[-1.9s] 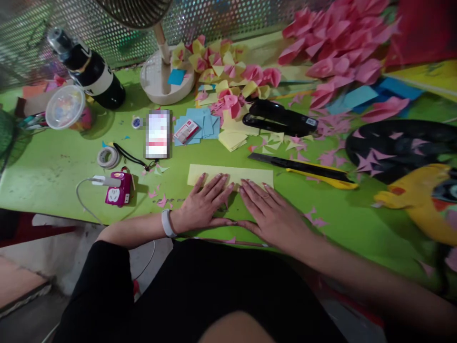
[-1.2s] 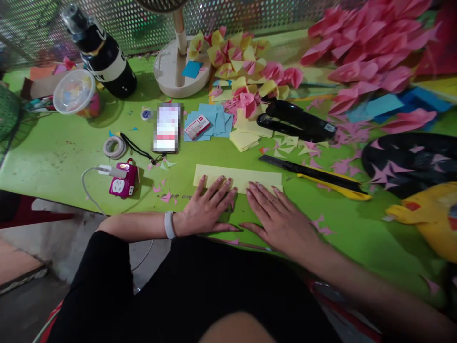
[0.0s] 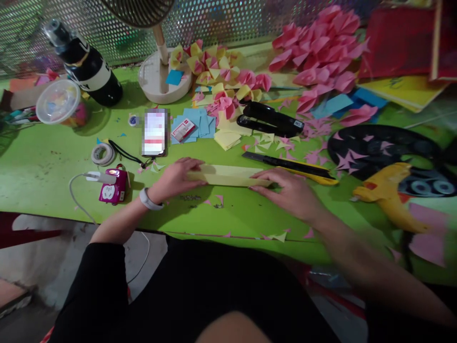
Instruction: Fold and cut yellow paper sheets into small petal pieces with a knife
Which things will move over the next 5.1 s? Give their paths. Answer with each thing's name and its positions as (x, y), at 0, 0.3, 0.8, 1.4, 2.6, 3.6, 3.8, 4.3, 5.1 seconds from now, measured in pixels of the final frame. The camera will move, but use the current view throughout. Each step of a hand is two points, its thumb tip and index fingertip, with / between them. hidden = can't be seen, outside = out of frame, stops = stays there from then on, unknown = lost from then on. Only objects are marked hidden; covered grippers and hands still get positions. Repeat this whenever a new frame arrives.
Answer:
yellow paper strip: (228, 175) (231, 174) (233, 173) (231, 178) (235, 178) (231, 181) stops
left hand: (211, 187)/(205, 171) (200, 172)/(193, 176) (199, 178)/(188, 179) (200, 176)/(191, 178) (205, 188)/(206, 189) (200, 176)/(198, 169) (223, 214)/(231, 184) (226, 231)/(232, 190) (226, 230)/(233, 189)
right hand: (252, 185)/(253, 184) (252, 177)/(265, 184) (261, 174)/(277, 184) (265, 180)/(272, 187) (252, 196)/(247, 191) (249, 181)/(262, 185) (250, 181)/(263, 185) (249, 183)/(262, 186) (254, 181)/(259, 178)

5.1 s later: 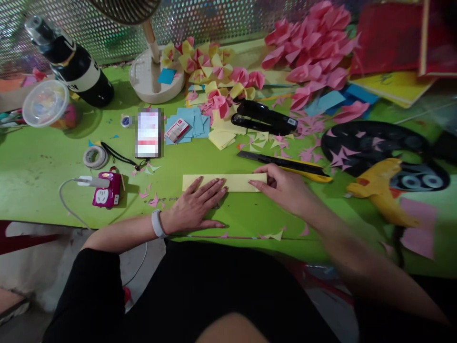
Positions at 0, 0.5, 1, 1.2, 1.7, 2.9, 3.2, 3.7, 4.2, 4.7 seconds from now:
yellow paper strip: (226, 182) (224, 181) (227, 181) (224, 179) (222, 183) (209, 172) (210, 172) (225, 173) (229, 174) (211, 173)
left hand: (223, 230)/(229, 189) (224, 230)/(228, 185) (225, 233)/(227, 186) (225, 234)/(226, 186) (209, 231)/(216, 186) (204, 182)/(195, 188) (207, 183)/(195, 187) (210, 186)/(193, 186) (227, 188)/(210, 190) (176, 183)/(160, 187)
right hand: (250, 180)/(255, 178) (249, 180)/(254, 176) (266, 173)/(265, 165) (224, 213)/(222, 178) (239, 224)/(249, 186) (207, 183)/(215, 180) (207, 184)/(222, 178) (249, 188)/(274, 187) (225, 186)/(247, 187) (227, 188)/(247, 189)

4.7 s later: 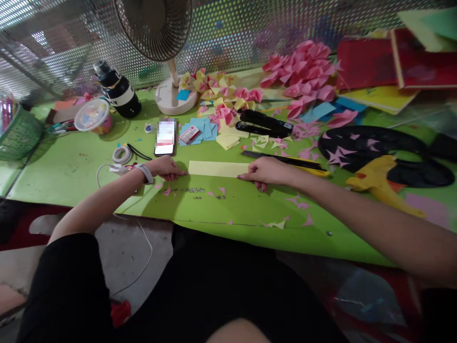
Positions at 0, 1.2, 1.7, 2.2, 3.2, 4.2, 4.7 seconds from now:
black and yellow utility knife: (287, 161) (285, 153) (287, 162) (273, 164) (263, 174) (263, 176) (253, 174)
left hand: (188, 177)/(174, 179) (218, 173)/(211, 170) (217, 176)/(225, 163) (220, 192)/(231, 168) (222, 194)/(231, 164) (217, 177)/(231, 161) (203, 171)/(218, 167)
right hand: (233, 181)/(252, 183) (274, 160)/(275, 158) (270, 169)/(271, 165) (266, 166)/(254, 163) (260, 177)/(249, 171) (262, 178)/(252, 172) (252, 179)/(243, 172)

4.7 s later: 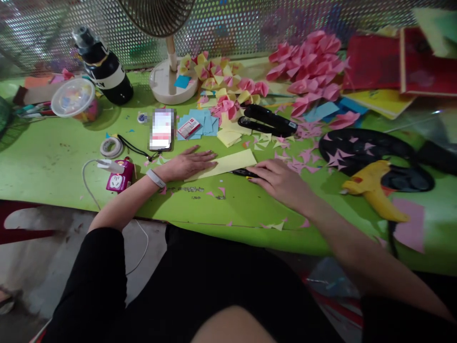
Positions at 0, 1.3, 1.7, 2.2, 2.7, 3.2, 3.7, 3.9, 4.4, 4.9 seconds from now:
black and yellow utility knife: (257, 174) (251, 178) (244, 178) (240, 179) (237, 180) (230, 181) (227, 183) (225, 182) (223, 182) (221, 190)
left hand: (202, 169)/(218, 164) (202, 169)/(219, 165) (203, 171)/(218, 166) (203, 171)/(218, 167) (201, 171)/(207, 164) (192, 173)/(187, 170) stops
right hand: (253, 178)/(243, 171) (245, 180)/(234, 173) (240, 181)/(230, 174) (237, 183)/(225, 175) (234, 183)/(224, 176) (228, 184)/(218, 178) (225, 187)/(217, 181) (222, 186)/(213, 181) (218, 185)/(210, 180) (219, 192)/(210, 189)

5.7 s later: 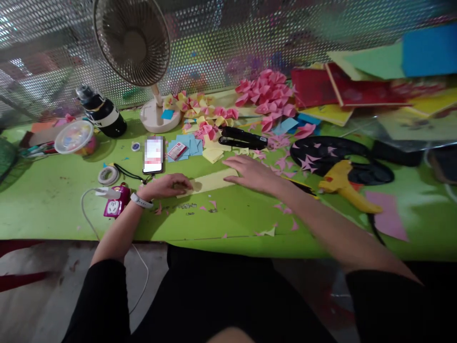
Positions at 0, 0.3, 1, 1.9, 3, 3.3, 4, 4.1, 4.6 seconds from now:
yellow paper strip: hidden hidden (202, 172) (188, 174) stops
left hand: (186, 193)/(192, 190) (184, 192)/(192, 190) (204, 193)/(206, 191) (214, 171)/(214, 168) (217, 177)/(227, 177) stops
right hand: (226, 178)/(221, 167) (224, 185)/(224, 177) (227, 175)/(232, 185) (225, 193)/(213, 189) (218, 188)/(231, 197) stops

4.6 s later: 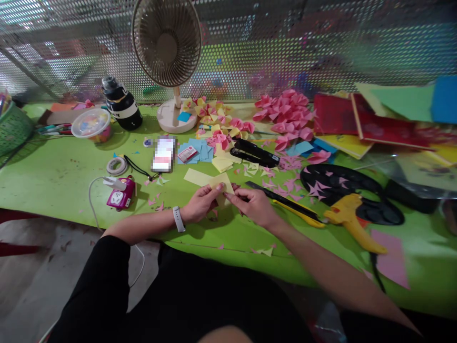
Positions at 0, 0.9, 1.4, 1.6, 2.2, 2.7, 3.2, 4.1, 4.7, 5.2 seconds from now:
yellow paper strip: (223, 184) (223, 186) (221, 185) (220, 184) (222, 175) (232, 170) (229, 170) (218, 173) stops
black and yellow utility knife: (286, 205) (286, 205) (286, 205) (286, 205) (286, 205) (286, 205) (286, 205) (286, 205) (281, 186) (274, 189)
left hand: (225, 186)/(231, 189) (221, 181)/(227, 184) (222, 177)/(228, 182) (222, 173)/(227, 180) (232, 201)/(225, 202) (229, 193)/(222, 197) (227, 193)/(218, 197) (214, 168)/(209, 172) stops
right hand: (223, 197)/(236, 209) (223, 197)/(225, 199) (222, 200)/(225, 209) (223, 200)/(227, 211) (226, 193)/(234, 207) (233, 187)/(238, 201) (235, 194)/(236, 199) (263, 196)/(268, 185) (272, 188)/(264, 177) (269, 190)/(257, 178)

